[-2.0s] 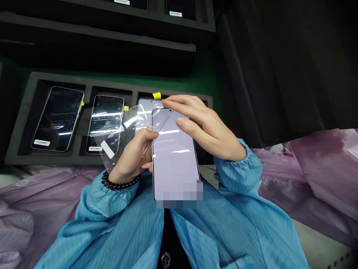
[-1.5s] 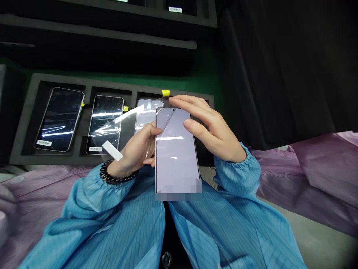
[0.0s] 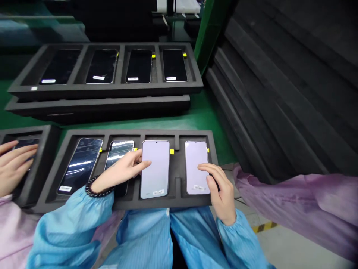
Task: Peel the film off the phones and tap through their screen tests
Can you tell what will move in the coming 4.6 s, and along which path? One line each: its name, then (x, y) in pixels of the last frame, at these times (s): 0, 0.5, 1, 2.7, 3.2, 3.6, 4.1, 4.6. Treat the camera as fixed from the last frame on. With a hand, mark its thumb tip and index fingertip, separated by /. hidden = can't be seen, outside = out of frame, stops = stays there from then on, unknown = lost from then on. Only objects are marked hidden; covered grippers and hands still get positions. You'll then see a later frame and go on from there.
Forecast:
silver-edged smartphone: (155, 169) (164, 208) (160, 218) hidden (180, 203) (162, 184) (146, 167) (156, 160)
clear film with yellow tab: (155, 169) (165, 206) (165, 228) (123, 185) (127, 181) (126, 181) (146, 167) (156, 160)
left hand: (155, 163)/(147, 162) (158, 187)/(165, 176) (148, 196)/(158, 180) unknown
right hand: (208, 176)/(199, 171) (181, 170)/(189, 184) (161, 254)/(180, 235) (175, 157)/(156, 158) (176, 152)/(159, 154) (179, 154)/(161, 149) (193, 201)/(187, 189) (215, 180)/(209, 171)

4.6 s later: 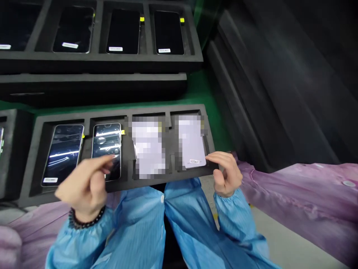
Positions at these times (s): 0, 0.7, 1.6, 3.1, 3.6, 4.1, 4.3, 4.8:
left hand: (106, 171)/(116, 155) (136, 189)/(148, 171) (139, 194)/(145, 167) (135, 194)/(144, 169) (136, 197)/(144, 170) (132, 186)/(141, 158) (139, 166)/(144, 138) (132, 168)/(130, 140)
right hand: (212, 169)/(206, 160) (199, 176)/(189, 163) (197, 175)/(189, 158) (199, 176)/(191, 158) (200, 176)/(192, 154) (204, 163)/(197, 144) (203, 138)/(211, 118) (210, 142)/(223, 122)

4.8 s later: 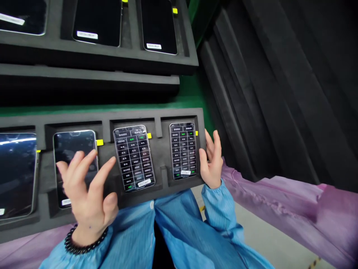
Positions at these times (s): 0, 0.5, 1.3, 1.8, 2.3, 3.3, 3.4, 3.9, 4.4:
left hand: (114, 194)/(111, 159) (113, 197)/(117, 168) (138, 175)/(145, 154) (141, 175)/(147, 152) outside (81, 175)/(11, 167) (81, 175)/(12, 167) (75, 178)/(8, 167) (37, 247)/(35, 223)
right hand: (201, 150)/(215, 132) (201, 153)/(217, 137) (205, 157)/(195, 149) (202, 154)/(192, 145) (175, 185)/(164, 174) (145, 160)/(134, 155) (146, 161)/(133, 157) (142, 163)/(128, 149) (132, 176)/(118, 172)

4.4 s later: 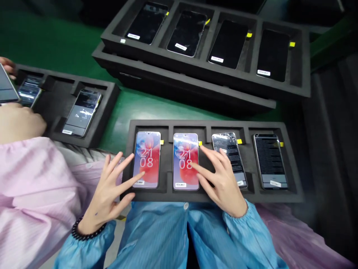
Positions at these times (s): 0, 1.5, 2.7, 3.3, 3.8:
left hand: (132, 188)/(144, 172) (146, 176)/(149, 154) (119, 159)/(122, 139) (137, 160)/(130, 136) (132, 169)/(141, 153)
right hand: (199, 173)/(190, 164) (206, 168)/(193, 164) (204, 184)/(190, 174) (201, 181)/(192, 180) (202, 173)/(194, 166)

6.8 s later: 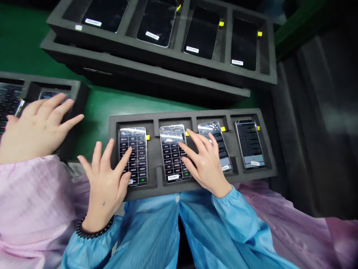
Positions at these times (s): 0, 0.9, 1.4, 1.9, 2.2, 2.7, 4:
left hand: (127, 171)/(133, 150) (120, 160)/(117, 135) (113, 161)/(119, 137) (116, 156)/(124, 134) (162, 164)/(168, 143) (162, 175)/(168, 155) (167, 208)/(173, 183)
right hand: (184, 156)/(180, 147) (183, 146)/(179, 135) (175, 143)/(172, 131) (179, 141)/(178, 128) (185, 151)/(180, 140) (189, 163)/(183, 153) (195, 184)/(190, 181)

